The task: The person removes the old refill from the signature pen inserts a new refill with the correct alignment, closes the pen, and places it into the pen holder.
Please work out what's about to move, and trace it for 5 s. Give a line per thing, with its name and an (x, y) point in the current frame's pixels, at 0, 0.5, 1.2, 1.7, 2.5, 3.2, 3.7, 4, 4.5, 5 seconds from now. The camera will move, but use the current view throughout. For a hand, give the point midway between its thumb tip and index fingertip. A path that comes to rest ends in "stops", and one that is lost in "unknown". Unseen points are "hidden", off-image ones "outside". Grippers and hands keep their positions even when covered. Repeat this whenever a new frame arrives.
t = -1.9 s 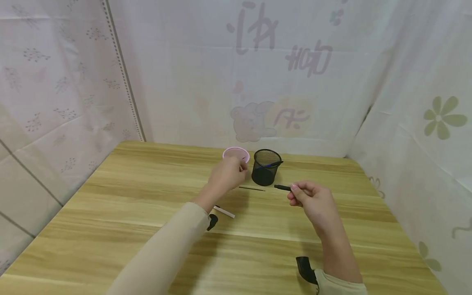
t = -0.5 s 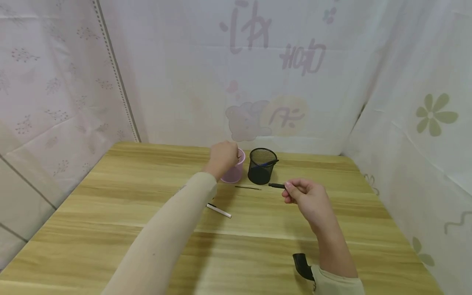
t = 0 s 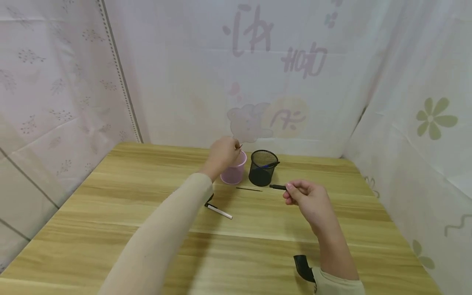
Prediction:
black pen grip section: (280, 188) (280, 187) (274, 185) (274, 186) (266, 187) (276, 183) (276, 184) (276, 185) (275, 186) (280, 185)
white pen barrel with black end: (219, 211) (219, 211) (219, 211) (219, 211) (219, 211) (219, 211) (219, 211) (218, 214) (219, 210) (228, 190)
thin pen refill: (240, 147) (239, 134) (252, 182) (253, 184) (254, 182) (255, 180) (254, 181) (255, 182) stops
left hand: (248, 150) (251, 137) (258, 183) (262, 185) (272, 189) (247, 184) (223, 211) (222, 214) (222, 211) (234, 191)
right hand: (294, 187) (292, 185) (286, 183) (286, 185) (277, 186) (289, 181) (288, 182) (288, 183) (288, 184) (292, 182)

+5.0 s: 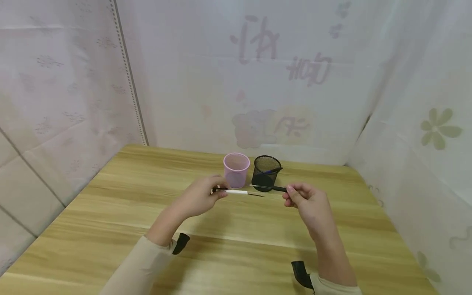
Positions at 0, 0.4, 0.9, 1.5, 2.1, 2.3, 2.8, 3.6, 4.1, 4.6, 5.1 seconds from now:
black pen grip section: (282, 189) (287, 193) (277, 182) (262, 170) (267, 171) (268, 173) (266, 174) (263, 174) (262, 179) (261, 182) (260, 183)
white pen barrel with black end: (231, 191) (238, 186) (240, 180) (230, 166) (237, 167) (238, 169) (237, 170) (233, 169) (232, 175) (231, 181) (231, 180)
left hand: (237, 194) (242, 191) (246, 184) (238, 168) (246, 169) (246, 172) (244, 172) (240, 173) (240, 177) (238, 181) (237, 182)
right hand: (295, 187) (301, 191) (289, 181) (275, 172) (280, 172) (281, 174) (281, 169) (277, 178) (278, 184) (278, 179) (277, 186)

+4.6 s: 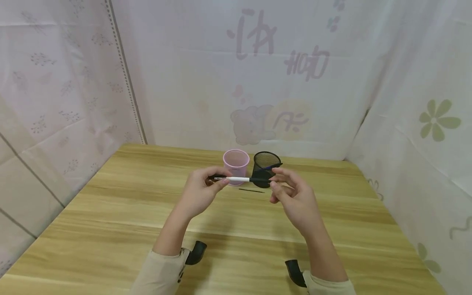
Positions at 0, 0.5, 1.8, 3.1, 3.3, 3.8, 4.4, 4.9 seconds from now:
black pen grip section: (261, 179) (260, 180) (265, 186) (268, 190) stops
white pen barrel with black end: (232, 179) (231, 178) (237, 183) (239, 186) stops
right hand: (279, 176) (277, 183) (276, 188) (281, 196) (275, 189) (274, 190) (277, 198) (277, 194)

